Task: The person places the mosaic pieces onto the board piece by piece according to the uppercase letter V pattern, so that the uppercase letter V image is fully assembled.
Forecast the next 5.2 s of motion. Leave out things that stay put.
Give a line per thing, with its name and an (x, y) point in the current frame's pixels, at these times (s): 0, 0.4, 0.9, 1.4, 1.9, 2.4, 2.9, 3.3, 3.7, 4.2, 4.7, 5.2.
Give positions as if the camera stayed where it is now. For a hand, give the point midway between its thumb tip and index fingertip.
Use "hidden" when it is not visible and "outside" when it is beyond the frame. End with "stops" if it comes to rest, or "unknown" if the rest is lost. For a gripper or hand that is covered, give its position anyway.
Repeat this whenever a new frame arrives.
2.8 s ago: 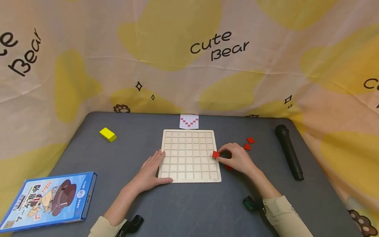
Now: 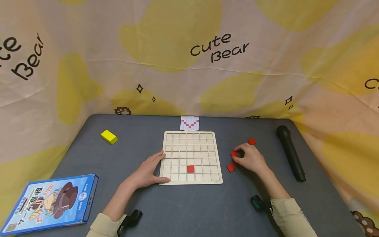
red square mosaic tile: (234, 155) (231, 152) (227, 152) (204, 156) (187, 161) (184, 162) stops
right hand: (232, 155) (230, 154) (227, 154) (204, 158) (187, 163) (184, 163) (184, 162) (184, 162) (188, 158) (218, 162) (230, 168) (231, 168)

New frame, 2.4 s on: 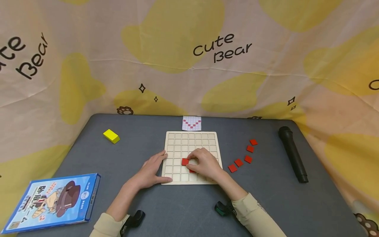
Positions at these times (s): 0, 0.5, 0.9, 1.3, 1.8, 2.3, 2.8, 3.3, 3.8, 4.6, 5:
red square mosaic tile: (233, 169) (233, 169) (233, 169) (233, 169) (233, 168) (232, 168) (232, 167) (225, 159) (205, 156) (179, 154) (177, 155)
right hand: (185, 163) (185, 162) (185, 162) (190, 158) (220, 162) (232, 169) (232, 168) (225, 161) (205, 157) (178, 155) (177, 155)

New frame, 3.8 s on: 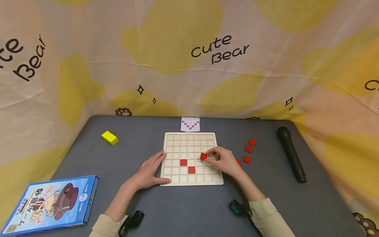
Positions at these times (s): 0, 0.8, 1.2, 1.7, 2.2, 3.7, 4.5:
red square mosaic tile: (204, 157) (178, 155) stops
red square mosaic tile: (239, 163) (239, 163) (239, 163) (239, 163) (239, 163) (233, 161) (206, 152)
right hand: (203, 158) (177, 156) (176, 156) (177, 155) (202, 152) (234, 163) (205, 154)

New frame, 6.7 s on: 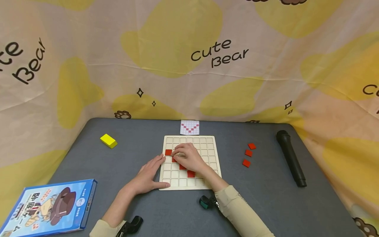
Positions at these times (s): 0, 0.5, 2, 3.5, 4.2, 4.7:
red square mosaic tile: (246, 163) (246, 163) (246, 163) (239, 161) (210, 161) (200, 164)
right hand: (171, 157) (170, 157) (245, 163) (240, 163) (210, 163) (200, 166)

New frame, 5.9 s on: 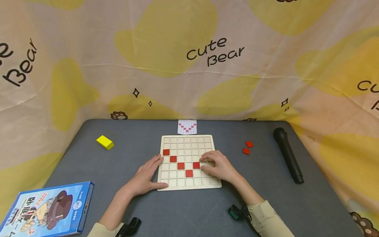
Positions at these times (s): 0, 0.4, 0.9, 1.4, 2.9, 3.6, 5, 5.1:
red square mosaic tile: (246, 151) (246, 151) (246, 151) (246, 150) (210, 153) (203, 157) stops
right hand: (199, 165) (215, 155) (239, 149) (246, 151) (208, 154) (202, 158) (238, 145) (241, 145)

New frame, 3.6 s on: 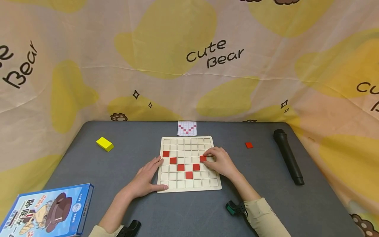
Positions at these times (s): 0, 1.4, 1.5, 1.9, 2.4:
right hand: (202, 160) (238, 146) (241, 146) (249, 145) (248, 147)

